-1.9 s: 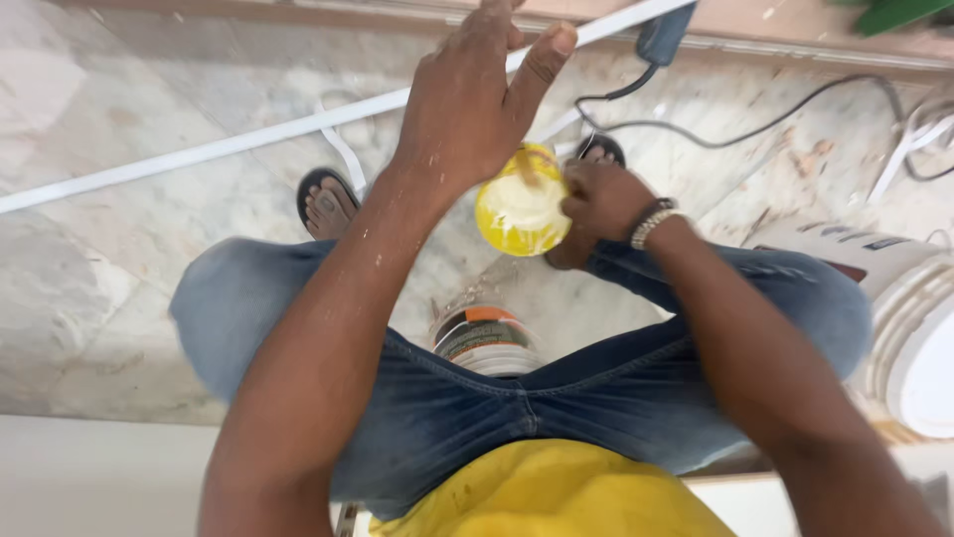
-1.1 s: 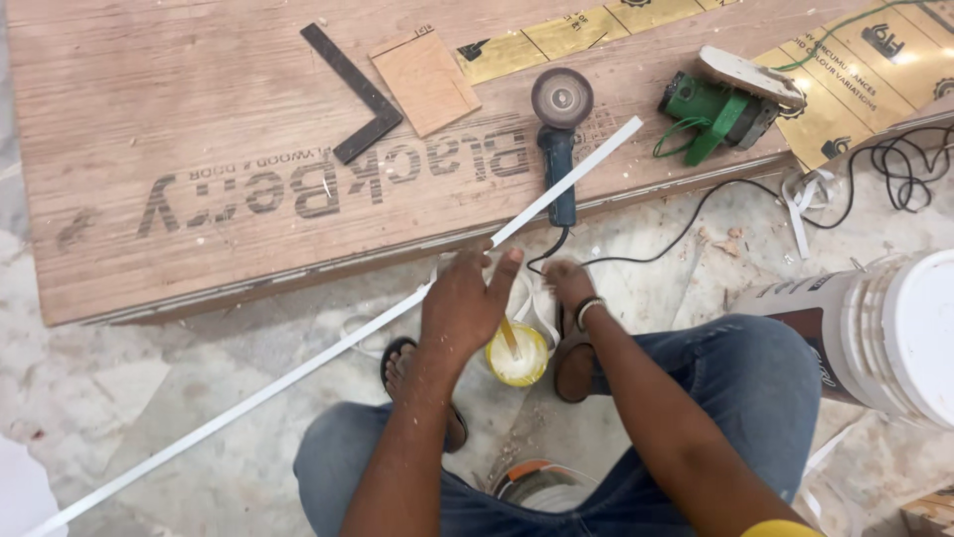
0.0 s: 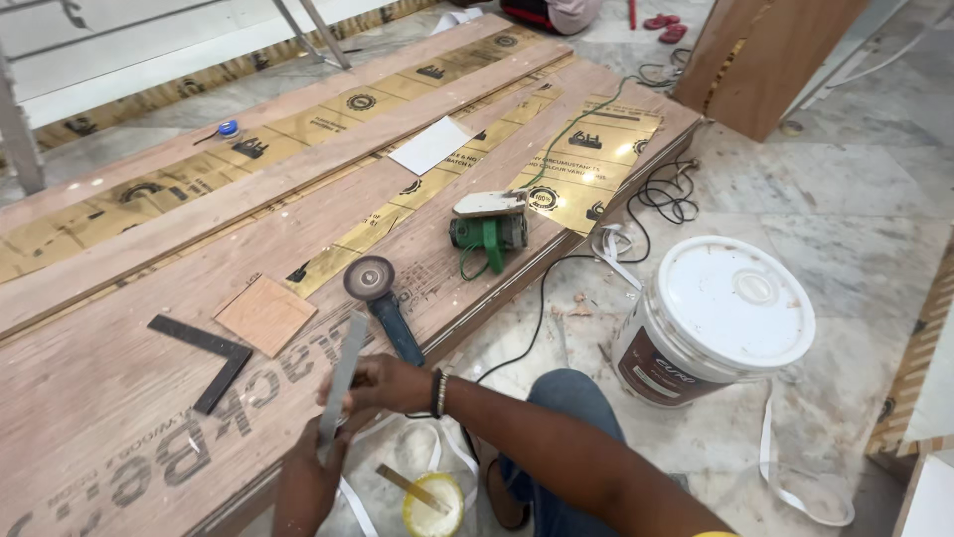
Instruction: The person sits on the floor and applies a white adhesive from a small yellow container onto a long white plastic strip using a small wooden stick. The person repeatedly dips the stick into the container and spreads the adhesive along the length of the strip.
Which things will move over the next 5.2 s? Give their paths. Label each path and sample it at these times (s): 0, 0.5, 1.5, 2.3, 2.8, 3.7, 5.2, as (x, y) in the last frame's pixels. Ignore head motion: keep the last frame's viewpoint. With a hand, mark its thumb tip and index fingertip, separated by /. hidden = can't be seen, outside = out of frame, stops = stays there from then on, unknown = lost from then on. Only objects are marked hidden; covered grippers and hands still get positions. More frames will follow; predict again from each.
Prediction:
long white plastic strip: (337, 395) (344, 432) (364, 431) outside outside outside outside
small flat applicator stick: (410, 488) (410, 488) (410, 488) (410, 488) hidden hidden (390, 500)
left hand: (346, 436)/(323, 420) (335, 483)/(315, 449) (359, 467)/(343, 456) (295, 471)/(277, 438) (304, 464)/(291, 427) (283, 466)/(279, 433) (288, 467)/(285, 439)
right hand: (345, 402)/(326, 389) (363, 411)/(358, 394) (424, 367)/(387, 367) (429, 478)/(434, 485) (428, 482)/(422, 479) (326, 507)/(323, 529) (400, 492)/(399, 487)

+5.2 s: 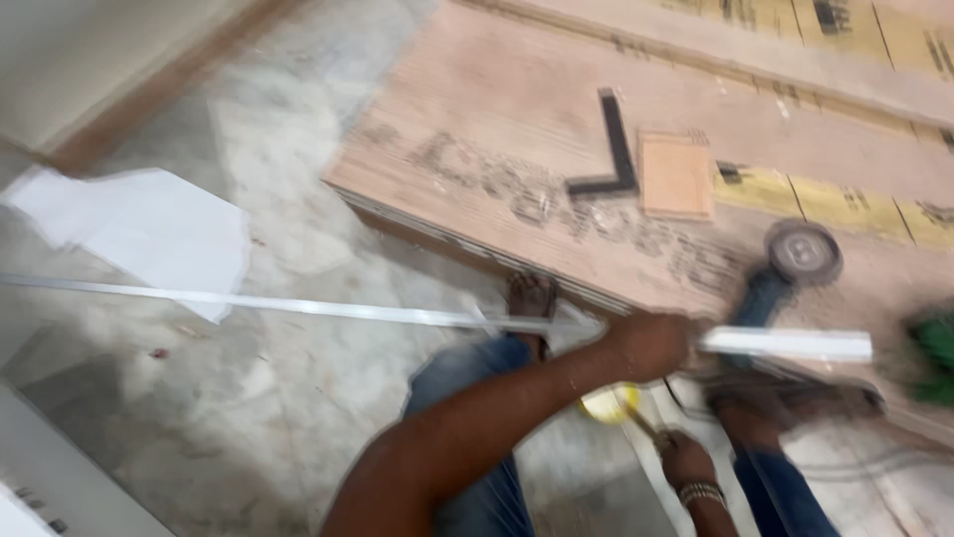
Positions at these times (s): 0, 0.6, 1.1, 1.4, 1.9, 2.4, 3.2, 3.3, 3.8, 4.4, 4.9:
long white plastic strip: (417, 316) (534, 316) (543, 330) (548, 333) (544, 338) (545, 342) (522, 358) (516, 361) (550, 332) (610, 318) (552, 351)
small flat applicator stick: (644, 425) (647, 444) (650, 460) (657, 456) (661, 450) (670, 451) outside outside (939, 436) (913, 393) (907, 411)
left hand: (689, 351)/(706, 327) (732, 374)/(753, 349) (728, 364)/(743, 342) (727, 362)/(737, 345) (731, 359)/(738, 332) (731, 362)/(736, 335) (770, 374)/(785, 336) (775, 375)/(792, 333) (782, 373)/(786, 329) (807, 378)/(803, 344) (795, 392)/(805, 350)
right hand: (662, 436)/(661, 430) (666, 447)/(666, 453) (662, 495)/(657, 478) (658, 480)/(663, 469) (678, 489)/(679, 466) (691, 492)/(680, 475) outside/(951, 492) outside outside/(888, 438) (889, 452)/(908, 426) (878, 477)/(917, 456)

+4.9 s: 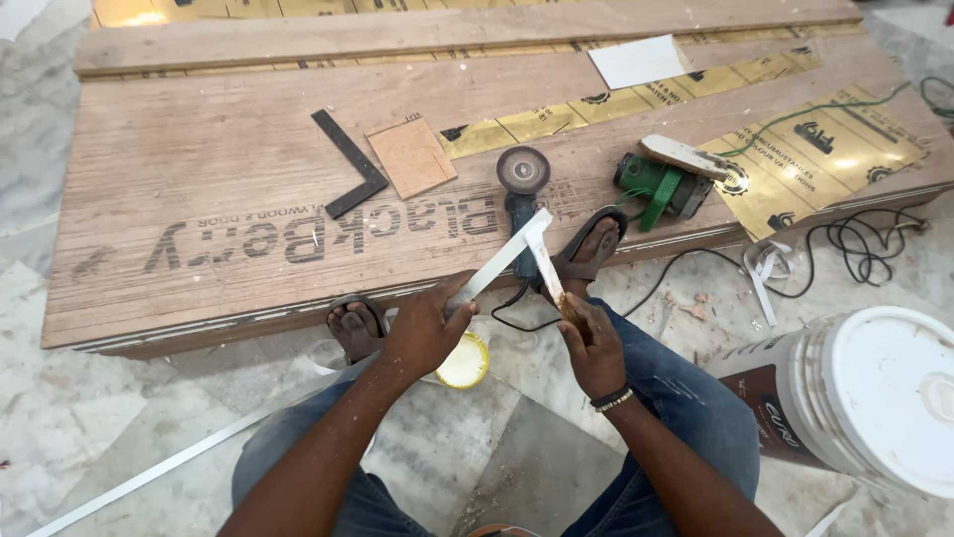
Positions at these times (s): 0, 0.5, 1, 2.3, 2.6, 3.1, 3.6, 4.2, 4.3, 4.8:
long white plastic strip: (276, 407) (221, 480) (314, 364) (302, 368) (303, 375) stops
small flat applicator stick: (547, 272) (582, 294) (555, 261) (564, 281) (564, 209) (538, 227) (558, 200) stops
left hand: (474, 307)/(469, 272) (470, 299)/(465, 258) (487, 279)/(478, 247) (473, 252)/(469, 211) (467, 263)/(462, 225) (451, 267)/(444, 233) (453, 273)/(447, 237) stops
right hand: (561, 323)/(571, 295) (599, 317)/(581, 301) (568, 277)/(548, 282) (580, 296)/(559, 298) (590, 248)/(590, 225) (578, 259)/(568, 236) (587, 237)/(582, 214) stops

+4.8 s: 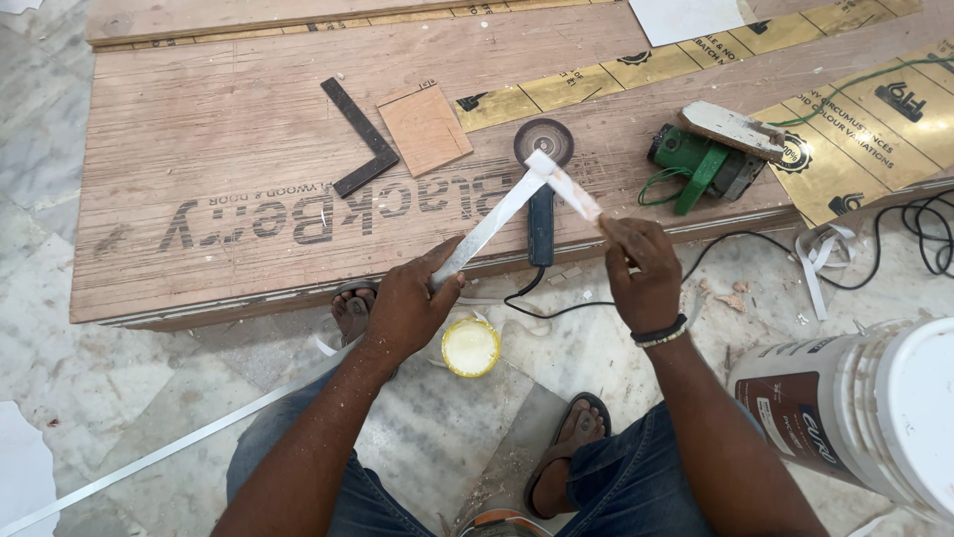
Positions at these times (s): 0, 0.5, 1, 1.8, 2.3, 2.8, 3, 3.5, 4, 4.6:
long white plastic strip: (283, 391) (293, 382) (293, 379) (290, 391) (292, 386) (295, 381) (281, 394) (266, 400) (294, 380) (319, 362)
small flat applicator stick: (580, 200) (570, 231) (560, 209) (519, 250) (529, 224) (545, 210) (510, 253) (569, 186) (605, 243) (663, 215)
left hand: (463, 280)/(456, 235) (479, 283)/(474, 238) (476, 278)/(474, 232) (457, 265)/(447, 224) (475, 280)/(470, 237) (480, 283)/(478, 240) (462, 261)/(454, 220) (444, 266)/(437, 225) (482, 299)/(486, 256) (491, 320)/(499, 270)
right hand: (610, 243)/(607, 219) (571, 263)/(573, 237) (558, 274)/(567, 246) (537, 303)/(541, 280) (542, 283)/(545, 258) (554, 267)/(562, 244) (539, 299)/(542, 278) (584, 242)/(593, 222) (577, 255)/(570, 228) (641, 232)/(623, 215)

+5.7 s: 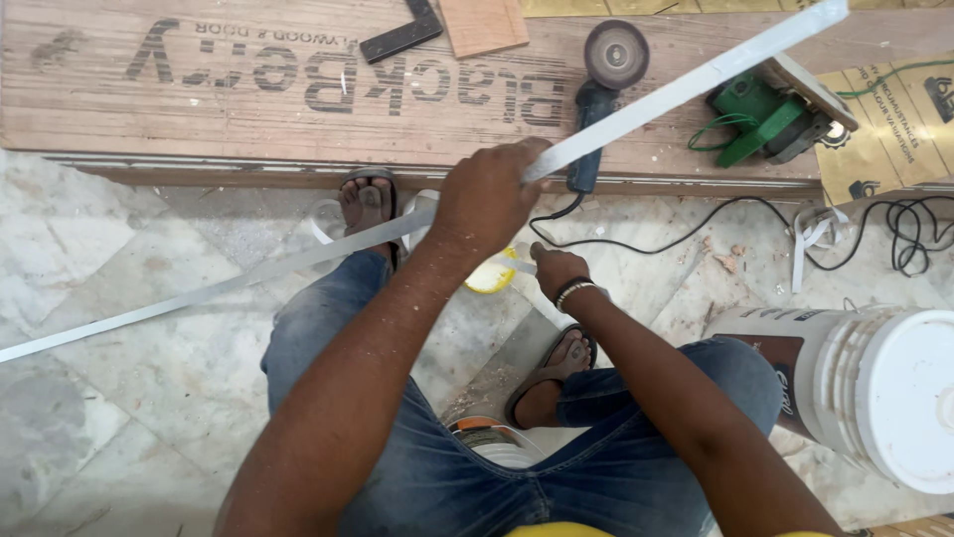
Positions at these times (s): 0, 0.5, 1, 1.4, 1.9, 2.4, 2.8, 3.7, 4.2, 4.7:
long white plastic strip: (343, 246) (319, 238) (339, 252) (351, 250) (613, 89) (609, 91) (592, 112) (582, 146) (575, 147) (567, 149)
small flat applicator stick: (520, 265) (518, 275) (515, 283) (530, 265) (544, 281) (555, 282) (691, 176) (676, 134) (671, 142) (649, 153)
left hand: (550, 185)/(545, 152) (540, 185)/(535, 152) (545, 189)/(542, 154) (549, 177)/(547, 143) (546, 164)/(537, 128) (551, 162)/(539, 133) (551, 169)/(541, 144) (565, 183)/(558, 150) stops
right hand: (543, 265)/(539, 260) (481, 251)/(482, 235) (528, 308)/(537, 295) (542, 292)/(549, 284) (550, 291)/(550, 284) (572, 278)/(560, 283) (700, 178)/(677, 181) (666, 186)/(683, 154) (666, 196)/(688, 162) (656, 208)/(669, 174)

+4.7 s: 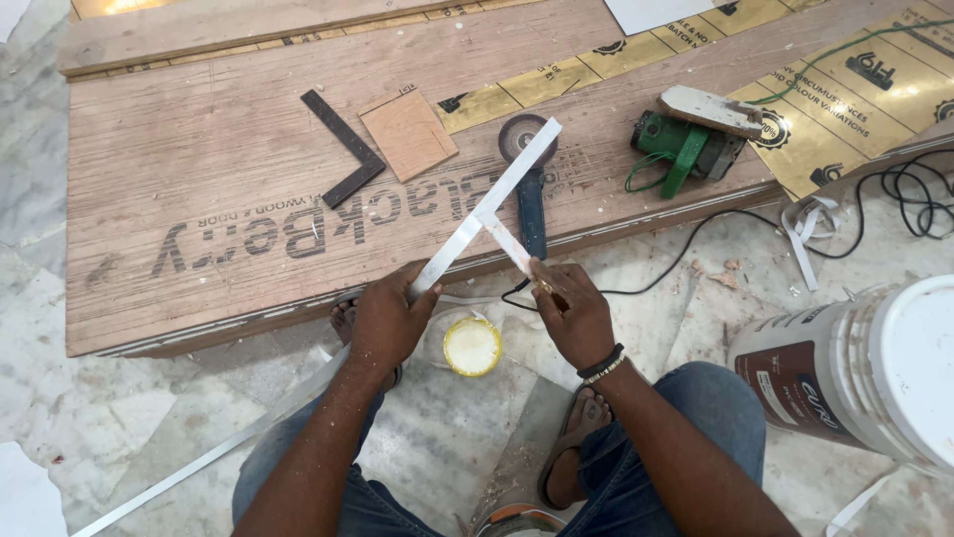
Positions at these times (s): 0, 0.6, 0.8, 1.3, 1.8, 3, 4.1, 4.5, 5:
long white plastic strip: (438, 264) (444, 264) (435, 256) (423, 249) (434, 250) (462, 260) (448, 272) (446, 278) (447, 280)
small flat applicator stick: (511, 246) (524, 303) (543, 265) (560, 288) (566, 257) (590, 240) (509, 255) (566, 202) (488, 253)
left hand: (439, 289)/(430, 261) (442, 291)/(433, 267) (433, 284)/(424, 260) (422, 278)/(413, 254) (425, 279)/(422, 258) (464, 286)/(457, 263) (451, 295)/(442, 270) stops
right hand: (536, 290)/(535, 259) (533, 300)/(515, 288) (562, 275)/(544, 272) (551, 269)/(548, 269) (570, 233)/(557, 229) (594, 277)/(580, 266) (534, 289)/(535, 263) (576, 255)/(577, 227) (527, 293)/(517, 272)

